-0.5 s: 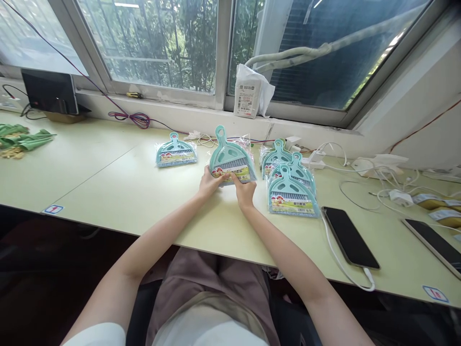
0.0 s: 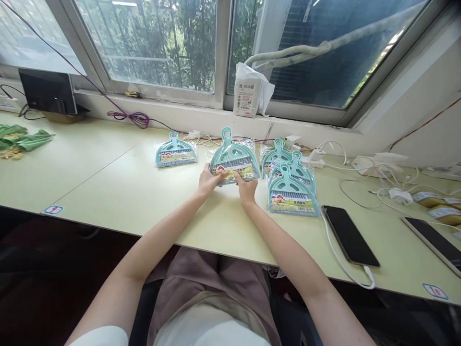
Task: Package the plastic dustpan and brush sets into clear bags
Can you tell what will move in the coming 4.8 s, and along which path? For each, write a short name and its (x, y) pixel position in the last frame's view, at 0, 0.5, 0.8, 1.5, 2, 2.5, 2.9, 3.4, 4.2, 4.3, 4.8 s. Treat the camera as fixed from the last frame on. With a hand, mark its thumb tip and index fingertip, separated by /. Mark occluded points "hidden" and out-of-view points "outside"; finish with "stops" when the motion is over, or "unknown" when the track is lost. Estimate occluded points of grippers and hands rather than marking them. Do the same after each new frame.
left hand: (229, 174)/(217, 167) (227, 169)/(217, 163) (224, 165)/(217, 159) (216, 163)/(210, 159) (219, 164)/(214, 160) (214, 163)/(210, 158) (215, 163)/(211, 159) unknown
right hand: (235, 171)/(237, 171) (241, 169)/(243, 167) (248, 166)/(244, 167) (243, 167)/(241, 169) (246, 168)/(245, 170) (241, 170)/(240, 171) (242, 169)/(240, 171) (241, 170)/(242, 167) (247, 170)/(247, 166) stops

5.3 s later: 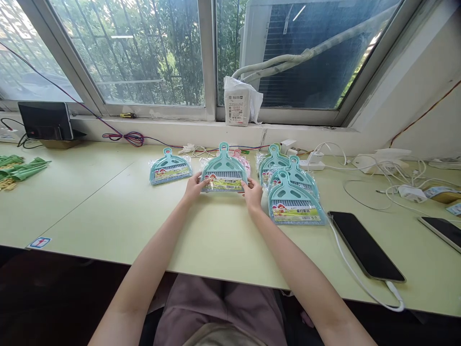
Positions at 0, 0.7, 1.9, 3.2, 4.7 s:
bagged teal dustpan and brush set: (224, 172) (208, 171) (168, 172) stops
pink dustpan: (243, 162) (243, 162) (243, 162) (215, 184) (216, 170)
pink brush with white bristles: hidden (236, 166) (236, 166) (221, 184) (221, 169)
clear plastic bag: (246, 166) (246, 166) (246, 166) (212, 188) (216, 179)
colorful paper label: hidden (234, 172) (234, 172) (218, 194) (226, 183)
left hand: (211, 179)/(209, 174) (194, 177)/(192, 171) (202, 184)/(209, 185) (211, 186)/(211, 187) (213, 183)/(214, 175)
right hand: (242, 181)/(243, 177) (238, 186)/(236, 181) (229, 178)/(234, 168) (227, 200)/(224, 196) (234, 186)/(234, 181)

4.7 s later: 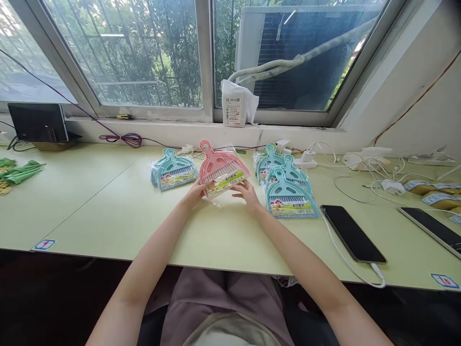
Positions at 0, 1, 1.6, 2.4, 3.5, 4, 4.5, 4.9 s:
pink dustpan: (221, 168) (223, 182) (223, 180) (199, 167) (229, 185) (235, 185) (236, 181) (194, 163)
pink brush with white bristles: (220, 168) (222, 181) (222, 179) (197, 166) (232, 183) (239, 184) (239, 179) (226, 193)
clear plastic bag: (222, 176) (164, 168) (173, 187) stops
colorful paper label: (226, 182) (231, 191) (231, 188) (234, 196) (230, 204) (230, 204) (230, 204) hidden
left hand: (214, 181)/(215, 174) (152, 172)/(161, 168) (194, 169)/(189, 157) (180, 168)/(182, 168) (226, 197)/(226, 188) (229, 200)/(229, 187) (229, 200)/(232, 182) (170, 169)/(171, 161)
right hand: (234, 184)/(234, 179) (235, 185)/(237, 184) (235, 184)/(238, 184) (237, 190)/(237, 181) (228, 190)/(233, 187) (229, 191)/(237, 187) (229, 189)/(235, 186) (224, 195)/(229, 194)

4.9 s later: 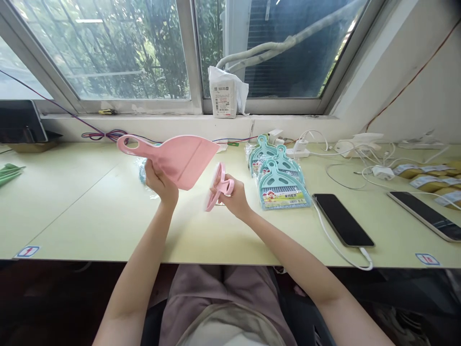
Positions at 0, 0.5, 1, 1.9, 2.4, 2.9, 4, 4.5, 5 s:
pink dustpan: (180, 159) (199, 199) (211, 201) (211, 201) (211, 201) (225, 180) (228, 173) stops
pink brush with white bristles: (217, 187) (212, 198) (226, 177) (188, 163) (203, 183) hidden (210, 217) stops
left hand: (154, 165)/(156, 157) (199, 180)/(202, 179) (209, 184)/(210, 168) (176, 161)/(179, 167) (191, 166)/(194, 176) unknown
right hand: (212, 190)/(218, 189) (212, 195)/(218, 197) (228, 175)/(227, 172) (230, 179)/(225, 172) (234, 171)/(227, 174) (232, 183)/(226, 181) (237, 184)/(224, 178) (231, 184)/(223, 189) (226, 190)/(221, 196)

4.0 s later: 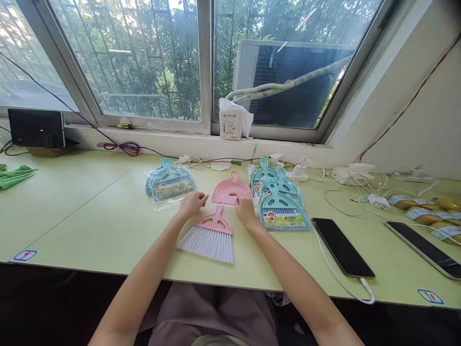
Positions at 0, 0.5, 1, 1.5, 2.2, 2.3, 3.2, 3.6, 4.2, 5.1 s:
pink dustpan: (232, 190) (232, 190) (232, 190) (232, 190) (232, 190) (232, 190) (232, 190) (230, 191) (224, 199) (222, 210)
pink brush with white bristles: (211, 234) (211, 234) (211, 234) (211, 234) (212, 202) (217, 209) (227, 209) stops
left hand: (208, 196)/(203, 207) (198, 188)/(197, 199) (210, 202)/(207, 206) (211, 220)/(211, 217) (212, 190)/(208, 195) (219, 195)/(216, 198) (216, 194)/(220, 189) (213, 202)/(219, 201) (207, 203)/(215, 206) (217, 199)/(214, 195)
right hand: (240, 202)/(228, 195) (234, 202)/(225, 206) (229, 207)/(223, 213) (230, 207)/(224, 212) (228, 198)/(227, 196) (222, 200)/(225, 197) (226, 201)/(227, 200) (226, 200)/(228, 199) (229, 198)/(230, 197) (232, 197)/(234, 198)

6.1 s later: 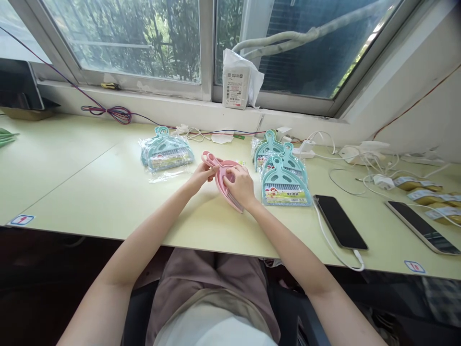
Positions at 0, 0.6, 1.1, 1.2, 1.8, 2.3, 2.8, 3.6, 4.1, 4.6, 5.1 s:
left hand: (222, 165)/(224, 163) (221, 163)/(224, 163) (214, 164)/(215, 165) (214, 164)/(215, 165) (218, 169)/(217, 167) (222, 170)/(216, 170) (219, 166)/(217, 166) (219, 168)/(216, 167) (219, 170)/(215, 170) (216, 157)/(214, 167) (215, 160)/(212, 168)
right hand: (225, 176)/(224, 175) (224, 176)/(223, 175) (223, 179)/(223, 177) (223, 179)/(223, 177) (223, 180)/(222, 185) (223, 178)/(224, 177) (223, 174)/(226, 173) (221, 176)/(223, 175) stops

